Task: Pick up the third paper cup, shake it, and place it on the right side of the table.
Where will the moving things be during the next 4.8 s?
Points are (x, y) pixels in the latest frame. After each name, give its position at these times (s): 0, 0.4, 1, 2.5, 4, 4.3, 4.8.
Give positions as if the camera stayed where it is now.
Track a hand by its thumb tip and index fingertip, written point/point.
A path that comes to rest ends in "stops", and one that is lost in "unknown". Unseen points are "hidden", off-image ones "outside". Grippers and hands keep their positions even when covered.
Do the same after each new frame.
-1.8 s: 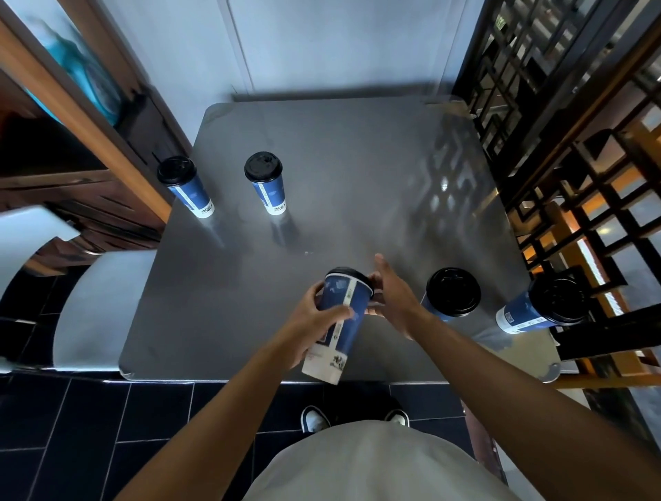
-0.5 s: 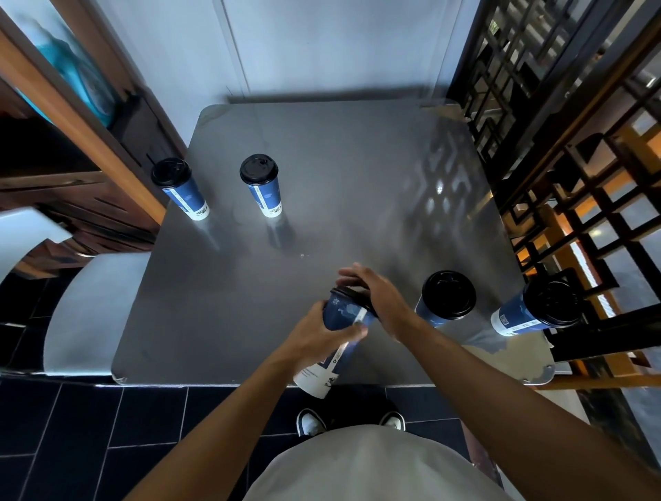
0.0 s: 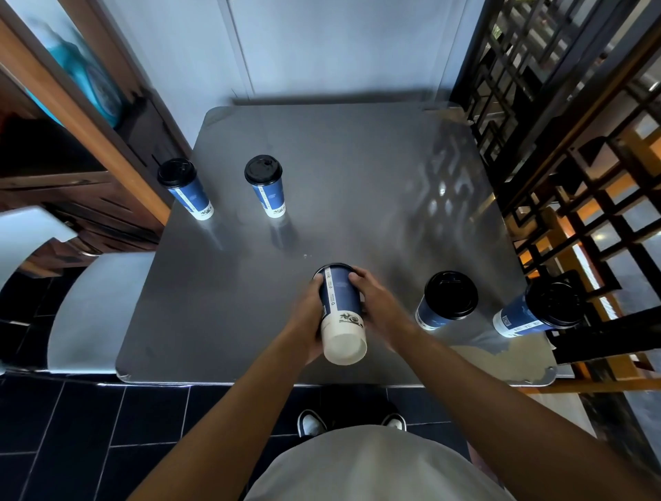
blue paper cup with black lid: (342, 312) (345, 310) (344, 309) (347, 292) (347, 291) (354, 290) (346, 297)
left hand: (329, 274)/(352, 292) (336, 281)/(351, 300) (330, 278)/(348, 310) (328, 273)/(355, 293) (337, 269)/(357, 297) (340, 271)/(361, 309) (344, 268)/(358, 288)
right hand: (348, 277)/(342, 274) (353, 281)/(339, 288) (352, 279)/(339, 286) (364, 266)/(349, 275) (365, 264)/(348, 273) (368, 260)/(349, 274) (360, 259)/(345, 268)

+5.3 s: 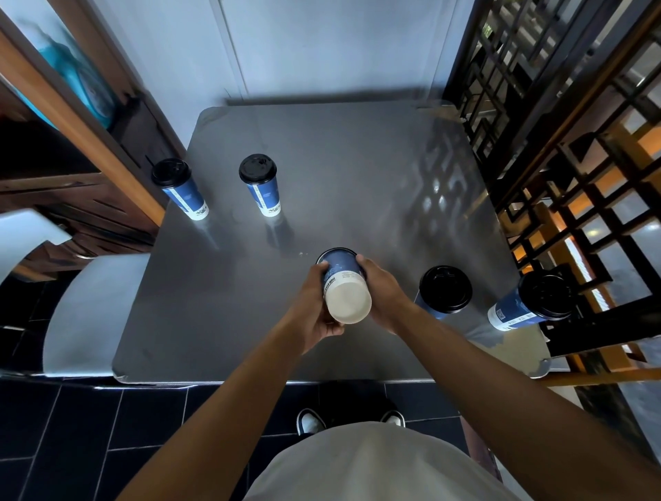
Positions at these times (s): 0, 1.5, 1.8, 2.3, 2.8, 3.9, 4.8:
blue paper cup with black lid: (344, 285) (336, 283) (339, 282) (335, 293) (335, 286) (342, 242) (337, 180)
left hand: (330, 263)/(348, 287) (325, 267)/(344, 290) (325, 267)/(347, 290) (327, 270)/(346, 287) (321, 268)/(336, 286) (342, 261)/(326, 232) (331, 199)/(328, 178)
right hand: (355, 259)/(341, 266) (357, 262)/(342, 272) (357, 263)/(340, 270) (353, 257)/(348, 250) (353, 258)/(340, 269) (347, 260)/(355, 232) (334, 194)/(348, 177)

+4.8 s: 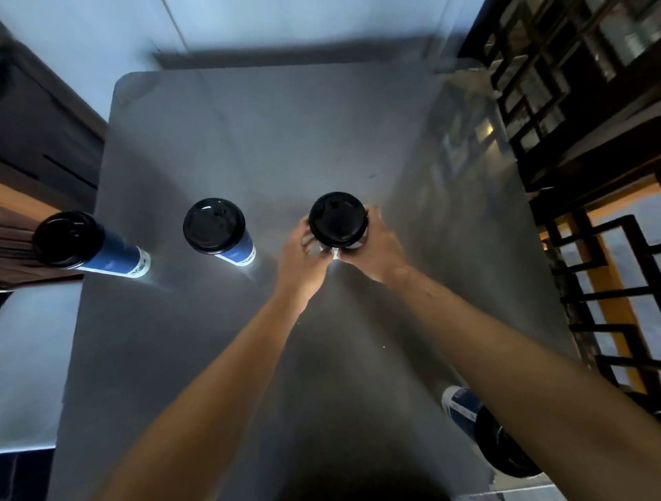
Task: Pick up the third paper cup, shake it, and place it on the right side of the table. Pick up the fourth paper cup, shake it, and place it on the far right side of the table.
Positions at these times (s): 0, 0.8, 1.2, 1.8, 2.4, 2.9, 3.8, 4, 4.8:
blue paper cup with black lid: (490, 432) (490, 432) (490, 432) (510, 460) (481, 483) (497, 482) (511, 480) (483, 458) (461, 454)
left hand: (330, 257)/(324, 222) (359, 321)/(354, 308) (438, 436)/(466, 388) (490, 483)/(506, 435) (487, 481)/(475, 455) (505, 495)/(510, 472) outside/(504, 477) (529, 498)/(487, 432) (472, 437)/(468, 399)
right hand: (336, 251)/(355, 222) (420, 279)/(428, 251) (537, 382)/(530, 384) (546, 496)/(541, 450) (533, 456)/(501, 465) (541, 450)/(520, 465) (537, 495)/(512, 450) (503, 496)/(497, 455) outside/(457, 449)

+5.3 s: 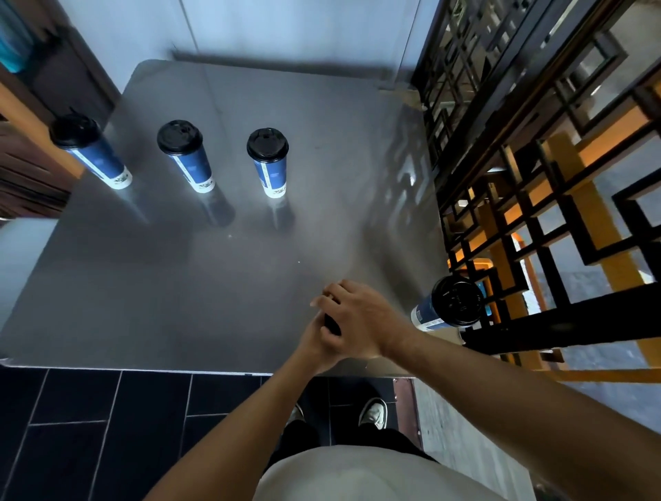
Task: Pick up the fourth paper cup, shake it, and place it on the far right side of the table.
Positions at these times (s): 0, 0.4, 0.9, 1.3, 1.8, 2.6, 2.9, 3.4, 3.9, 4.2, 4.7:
blue paper cup with black lid: (333, 324) (346, 316) (350, 305) (353, 299) (355, 297) (354, 291) (353, 292) (347, 292) (350, 288) (347, 285) (352, 283)
left hand: (348, 332)/(341, 305) (361, 307)/(340, 290) (348, 277)/(356, 286) (348, 270)/(361, 278) (349, 268)/(355, 278) (350, 268)/(349, 274) (346, 265)/(345, 274) (341, 268)/(350, 279) (340, 262)/(351, 292) (339, 260)/(352, 282) (333, 259)/(358, 292)
right hand: (322, 327)/(316, 298) (354, 284)/(355, 276) (362, 266)/(356, 268) (364, 264)/(353, 270) (366, 266)/(351, 273) (364, 265)/(355, 267) (363, 264)/(353, 267) (364, 263)/(352, 262) (366, 260)/(351, 257) (366, 257)/(352, 254) (369, 256)/(355, 249)

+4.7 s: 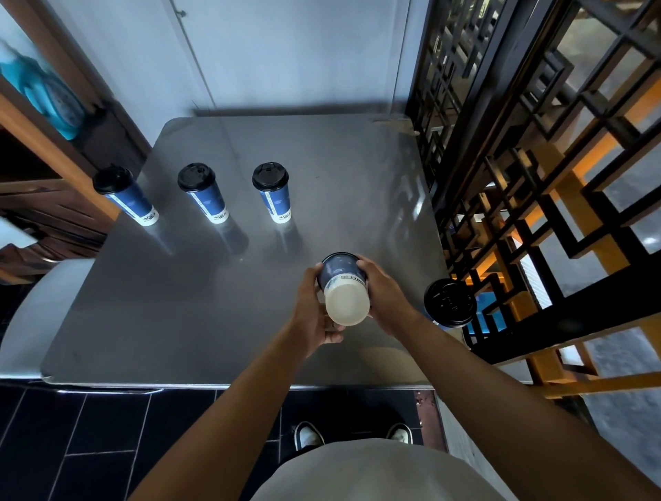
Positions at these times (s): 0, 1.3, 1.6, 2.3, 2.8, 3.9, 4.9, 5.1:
blue paper cup with black lid: (344, 288) (338, 292) (337, 289) (340, 292) (340, 306) (338, 302) (336, 202) (342, 184)
left hand: (324, 267)/(350, 297) (329, 270)/(347, 280) (324, 269)/(344, 284) (326, 274)/(352, 293) (334, 275)/(356, 297) (332, 280)/(330, 281) (326, 223)/(325, 202) (333, 204)/(328, 190)
right hand: (358, 263)/(346, 258) (355, 264)/(345, 264) (356, 261)/(344, 263) (362, 267)/(348, 274) (355, 268)/(349, 265) (338, 273)/(338, 282) (332, 221)/(343, 195) (339, 204)/(348, 181)

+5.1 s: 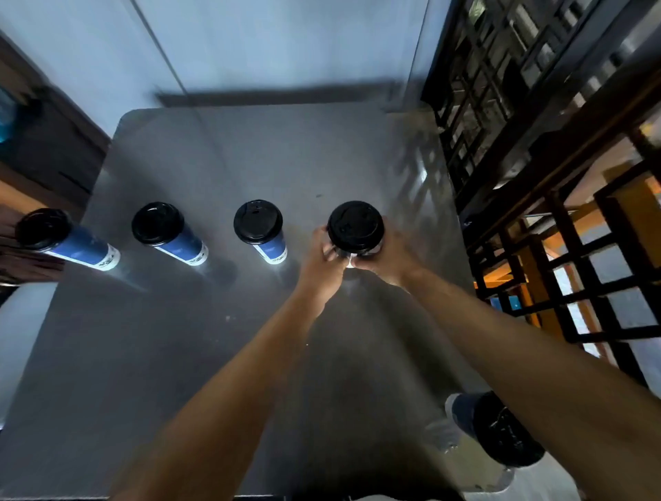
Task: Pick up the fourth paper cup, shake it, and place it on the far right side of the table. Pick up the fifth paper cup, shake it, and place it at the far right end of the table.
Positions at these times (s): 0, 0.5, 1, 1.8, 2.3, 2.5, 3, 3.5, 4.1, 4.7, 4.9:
blue paper cup with black lid: (495, 425) (495, 425) (495, 425) (495, 425) (504, 430) (505, 478) (461, 470) (443, 453) (443, 451) (445, 476) (442, 480)
left hand: (343, 261)/(336, 238) (344, 256)/(339, 226) (337, 266)/(318, 233) (409, 439)/(458, 407) (482, 455)/(491, 405) (492, 446)/(492, 416) (434, 437)/(450, 431) (422, 424)/(434, 421) (456, 442)/(446, 426) (496, 493)/(431, 419) (494, 491)/(435, 444)
right hand: (352, 263)/(363, 226) (351, 253)/(362, 224) (360, 260)/(382, 219) (525, 398)/(517, 394) (537, 447)/(527, 409) (549, 435)/(518, 423) (488, 442)/(469, 440) (472, 434)/(443, 427) (475, 429)/(448, 422) (466, 429)/(433, 418) (461, 434)/(432, 423)

